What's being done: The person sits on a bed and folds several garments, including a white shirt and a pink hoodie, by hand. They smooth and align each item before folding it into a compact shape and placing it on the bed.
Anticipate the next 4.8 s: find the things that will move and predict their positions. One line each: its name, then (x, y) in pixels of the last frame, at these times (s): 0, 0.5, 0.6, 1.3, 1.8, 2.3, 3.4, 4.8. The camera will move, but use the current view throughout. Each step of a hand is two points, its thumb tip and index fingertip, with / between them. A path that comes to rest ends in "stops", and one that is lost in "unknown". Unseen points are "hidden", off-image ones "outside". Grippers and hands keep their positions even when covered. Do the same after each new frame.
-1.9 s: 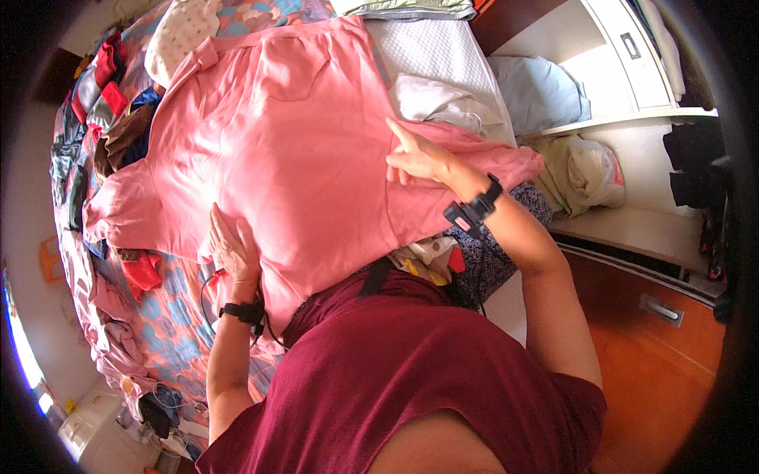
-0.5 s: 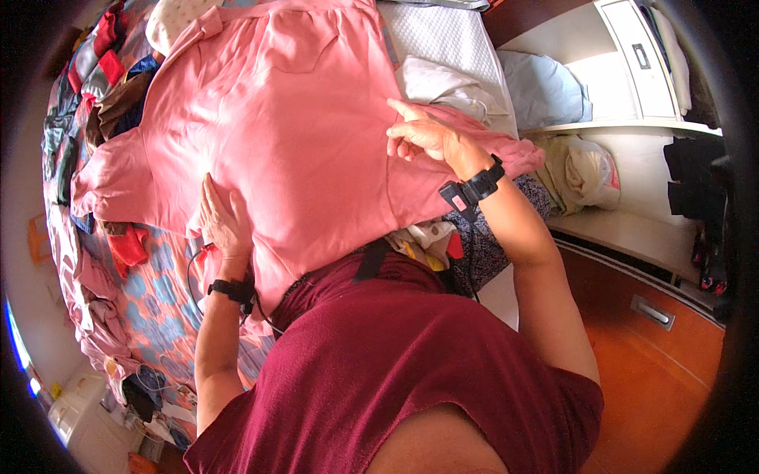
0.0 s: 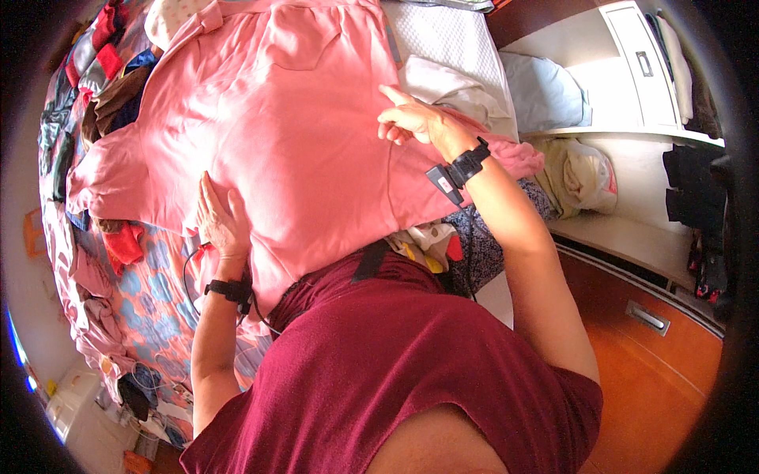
right hand: (380, 119)/(384, 91) (377, 92)/(386, 64) (375, 79)/(385, 50) (371, 31)/(385, 9) (369, 60)/(380, 36) (361, 38)/(380, 14) (368, 98)/(380, 80) (380, 133)/(382, 112)

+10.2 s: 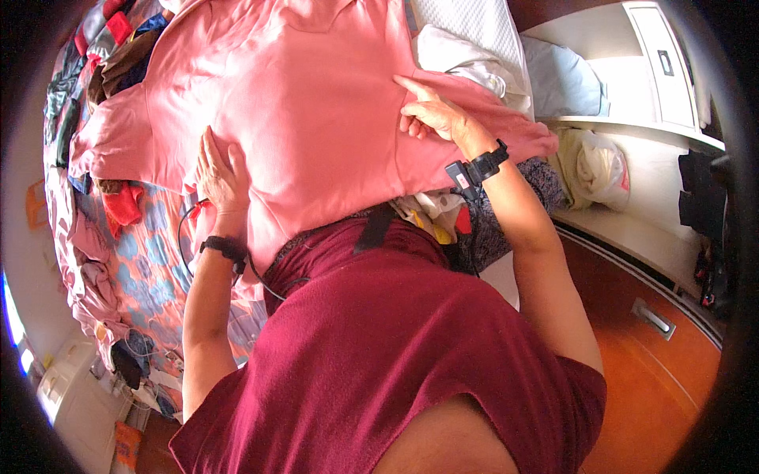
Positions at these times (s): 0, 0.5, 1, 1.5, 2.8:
right hand: (404, 112)/(398, 83) (403, 143)/(382, 114) (412, 201)/(374, 187) (412, 213)/(377, 203) (399, 195)/(394, 189)

